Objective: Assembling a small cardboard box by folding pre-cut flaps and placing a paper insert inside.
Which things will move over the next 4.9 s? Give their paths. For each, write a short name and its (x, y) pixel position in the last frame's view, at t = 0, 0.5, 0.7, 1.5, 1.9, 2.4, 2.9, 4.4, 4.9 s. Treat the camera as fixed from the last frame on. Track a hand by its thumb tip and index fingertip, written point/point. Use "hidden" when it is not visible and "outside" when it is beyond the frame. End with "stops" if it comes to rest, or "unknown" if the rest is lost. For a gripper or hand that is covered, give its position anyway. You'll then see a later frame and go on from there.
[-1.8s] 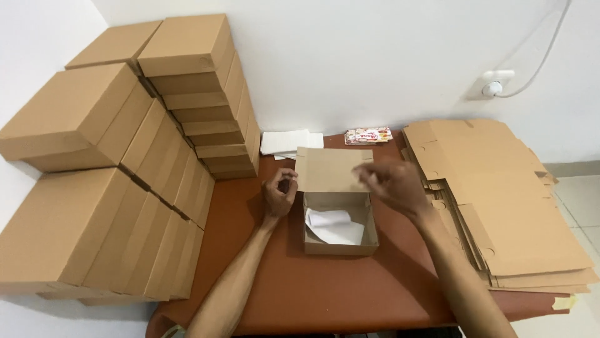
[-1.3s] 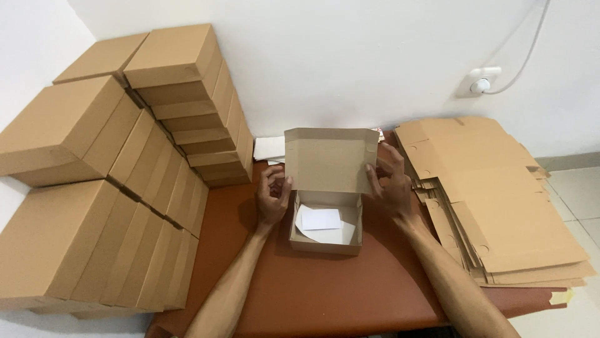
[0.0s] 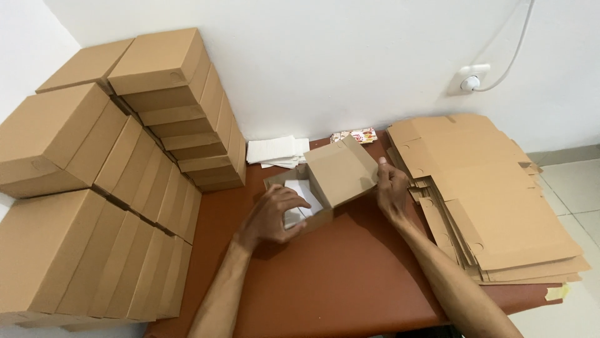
small brown cardboard box with hinged lid: (317, 188) (289, 180) (288, 180) (288, 181) (288, 182) (310, 188) (345, 181) (333, 169) (333, 169)
small white card: (300, 194) (277, 179) (276, 179) (277, 181) (278, 179) (299, 188) (346, 172) (346, 163) (347, 164)
white paper liner sheet: (293, 215) (262, 190) (262, 189) (262, 192) (262, 191) (283, 192) (366, 176) hidden hidden
left hand: (305, 226)/(308, 210) (323, 206)/(324, 201) (320, 203)/(321, 204) (327, 205)/(324, 207) (326, 202)/(326, 197) (314, 223)/(314, 223) (310, 213)/(317, 201) (316, 205)/(321, 203) (317, 209)/(319, 203)
right hand: (381, 160)/(381, 186) (339, 195)/(337, 193) (336, 193)/(337, 184) (328, 211)/(327, 204) (330, 204)/(326, 201) (387, 170)/(370, 151) (379, 205)/(367, 201) (322, 200)/(326, 209) (323, 199)/(323, 197)

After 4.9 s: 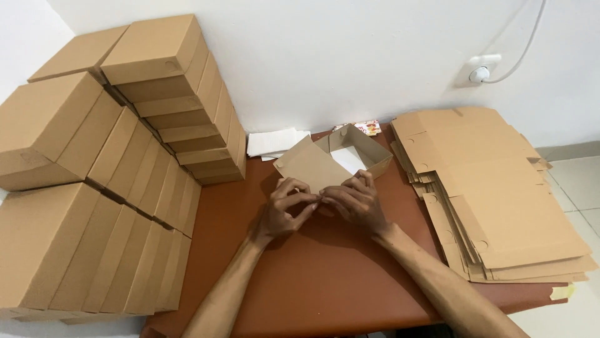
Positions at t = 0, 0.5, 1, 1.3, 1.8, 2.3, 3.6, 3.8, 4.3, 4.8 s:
small brown cardboard box with hinged lid: (334, 164) (330, 163) (316, 191) (328, 210) (323, 224) (323, 205) stops
small white card: (348, 159) (345, 158) (328, 204) (334, 222) (324, 234) (322, 224) hidden hidden hidden hidden
white paper liner sheet: hidden hidden (345, 199) (356, 216) (344, 244) (335, 238) hidden hidden hidden hidden
left hand: (316, 205)/(319, 199) (310, 200)/(315, 194) (263, 186)/(266, 194) (267, 177)/(273, 183) (260, 174)/(262, 189) (286, 186)/(272, 157) (274, 205)/(283, 190) (268, 198)/(282, 188) (314, 232)/(315, 184) (317, 227)/(319, 184)
right hand: (323, 194)/(323, 193) (324, 192)/(328, 176) (371, 179)/(376, 197) (368, 168)/(357, 181) (355, 169)/(340, 168) (346, 176)/(347, 147) (351, 186)/(347, 179) (357, 186)/(343, 175) (351, 234)/(341, 158) (355, 223)/(340, 159)

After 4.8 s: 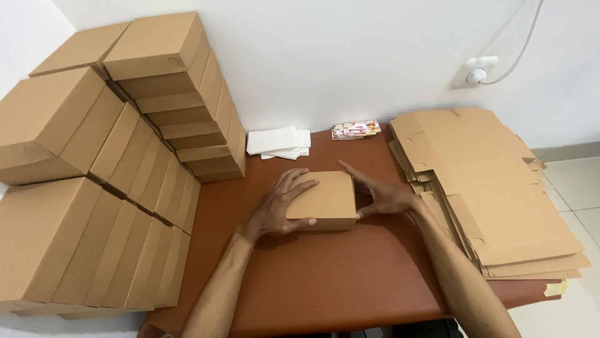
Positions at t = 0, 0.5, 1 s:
left hand: (316, 225)/(319, 182) (317, 229)/(318, 184) (310, 221)/(304, 175)
right hand: (354, 221)/(340, 158) (334, 204)/(328, 170) (334, 204)/(327, 168)

